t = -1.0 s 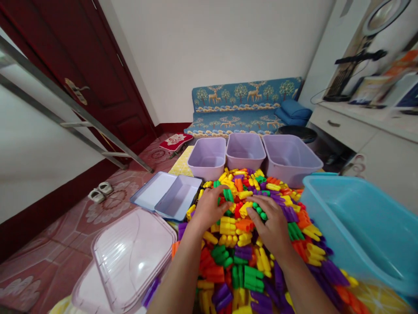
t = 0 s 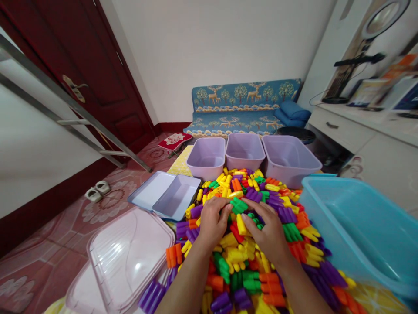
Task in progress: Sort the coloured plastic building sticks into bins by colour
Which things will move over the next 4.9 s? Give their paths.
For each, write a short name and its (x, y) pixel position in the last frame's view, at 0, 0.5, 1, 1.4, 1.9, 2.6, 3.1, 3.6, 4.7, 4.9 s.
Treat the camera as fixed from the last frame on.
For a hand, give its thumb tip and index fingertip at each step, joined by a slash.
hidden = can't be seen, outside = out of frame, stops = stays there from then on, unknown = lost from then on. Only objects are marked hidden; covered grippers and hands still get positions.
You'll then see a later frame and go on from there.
green stick block: (239, 206) (284, 191) (342, 198) hidden hidden hidden hidden hidden hidden hidden
yellow stick block: hidden hidden hidden hidden hidden (249, 215) (286, 185) (273, 188) (284, 144) (283, 169)
left hand: (232, 205)/(234, 207) (230, 205)/(234, 205) (231, 207)/(235, 208) (229, 218)/(236, 210) (235, 218)/(240, 213) (239, 212)/(239, 214) (242, 216)/(239, 218) (244, 220)/(235, 222) (233, 216)/(238, 212) (233, 216)/(237, 212)
right hand: (245, 215)/(243, 201) (284, 201)/(287, 195) (331, 202)/(333, 206) (312, 196)/(299, 191) (252, 244)/(239, 215) (251, 224)/(244, 208) (261, 209)/(260, 195) (267, 208)/(264, 198) (270, 182)/(276, 170) (250, 198)/(246, 189)

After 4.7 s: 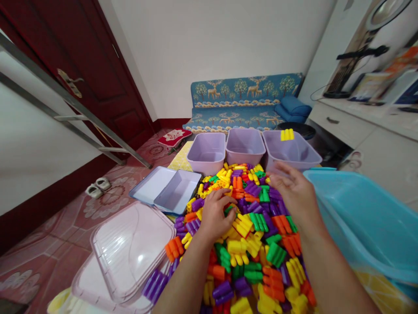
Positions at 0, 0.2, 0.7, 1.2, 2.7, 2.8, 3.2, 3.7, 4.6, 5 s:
yellow stick block: (287, 134) (288, 160) stops
orange stick block: (238, 183) (238, 183) (247, 188) (245, 135) hidden hidden hidden hidden hidden hidden
yellow stick block: hidden hidden hidden hidden (254, 189) (256, 189) (249, 201) (247, 142) (240, 151) (240, 151)
purple stick block: hidden hidden hidden hidden hidden hidden hidden (251, 200) (250, 201) (223, 133)
left hand: (233, 209)/(238, 205) (233, 209)/(237, 205) (233, 208)/(237, 205) (233, 207)/(237, 205) (234, 206)/(235, 194) (236, 206)/(235, 192) (241, 208)/(239, 211) stops
right hand: (270, 175)/(277, 163) (250, 191)/(246, 183) (245, 190)/(243, 191) (259, 176)/(258, 164) (257, 191)/(251, 186) (258, 190)/(252, 185) (252, 201)/(248, 198) (264, 180)/(262, 170) (255, 196)/(246, 193) (273, 174)/(270, 169)

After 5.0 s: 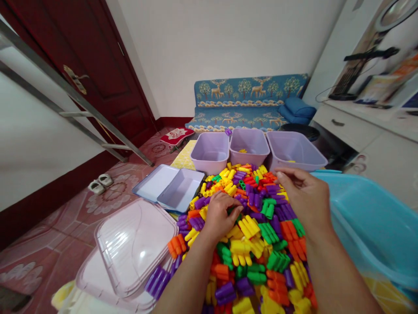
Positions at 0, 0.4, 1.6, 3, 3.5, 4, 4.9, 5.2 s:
green stick block: hidden hidden (259, 208) (264, 211) (262, 217) (261, 217) (250, 206) (264, 192)
left hand: (242, 208)/(243, 209) (242, 207)/(242, 210) (243, 214)/(246, 191) (241, 205)/(244, 204) (239, 203)/(244, 204) (237, 202)/(239, 206) (241, 207)/(246, 204) (240, 205)/(244, 205)
right hand: (279, 175)/(275, 170) (288, 206)/(283, 199) (254, 212)/(249, 196) (252, 206)/(247, 204) (247, 215)/(245, 212) (276, 228)/(269, 212) (252, 211)/(249, 208) (265, 196)/(264, 195)

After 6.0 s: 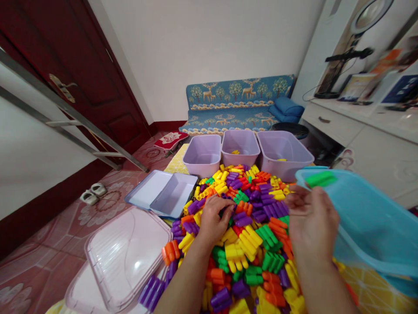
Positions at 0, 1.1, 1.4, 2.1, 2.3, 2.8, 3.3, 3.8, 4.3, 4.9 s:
yellow stick block: hidden hidden hidden (261, 229) (251, 128) hidden hidden hidden hidden hidden
yellow stick block: hidden hidden hidden hidden hidden hidden hidden (281, 200) (262, 199) (249, 189)
left hand: (233, 206)/(236, 207) (231, 207)/(233, 197) (234, 209)/(237, 199) (232, 205)/(234, 206) stops
right hand: (308, 188)/(300, 188) (259, 204)/(255, 200) (244, 208)/(237, 201) (259, 215)/(253, 211) (261, 176)/(267, 156) (243, 213)/(239, 202) (246, 214)/(241, 207) (269, 194)/(270, 185) (265, 200)/(266, 194) (253, 190)/(251, 187)

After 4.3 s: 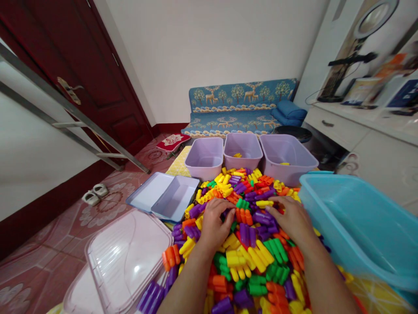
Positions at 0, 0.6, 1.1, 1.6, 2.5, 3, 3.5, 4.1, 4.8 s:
yellow stick block: (265, 204) (252, 193) (245, 154) stops
yellow stick block: hidden hidden hidden (247, 208) (241, 150) stops
green stick block: hidden hidden hidden hidden (280, 252) (269, 233) (247, 206) (247, 208) (247, 211)
left hand: (234, 210)/(238, 211) (234, 210)/(238, 211) (233, 211)/(237, 212) (240, 215)/(239, 202) (234, 209)/(238, 208) (234, 209)/(238, 208) (237, 213)/(240, 207) (269, 197)/(276, 186) (276, 170)/(279, 169)
right hand: (268, 205)/(269, 199) (256, 194)/(254, 192) (232, 197)/(221, 189) (246, 202)/(246, 202) (282, 235)/(276, 222) (271, 238)/(268, 231) (249, 209)/(247, 203) (250, 212)/(247, 209) (249, 214)/(246, 206)

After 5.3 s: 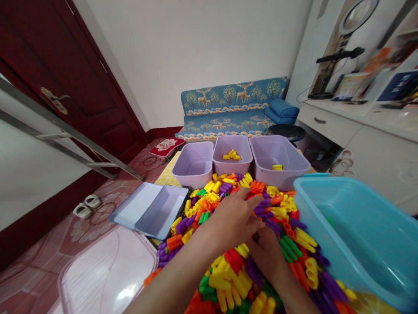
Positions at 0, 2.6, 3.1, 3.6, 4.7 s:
yellow stick block: (277, 167) hidden hidden (260, 143) hidden
left hand: (262, 223)/(267, 198) (264, 192)/(276, 177) (270, 193)/(276, 171) (263, 260)/(276, 225) (236, 260)/(234, 237)

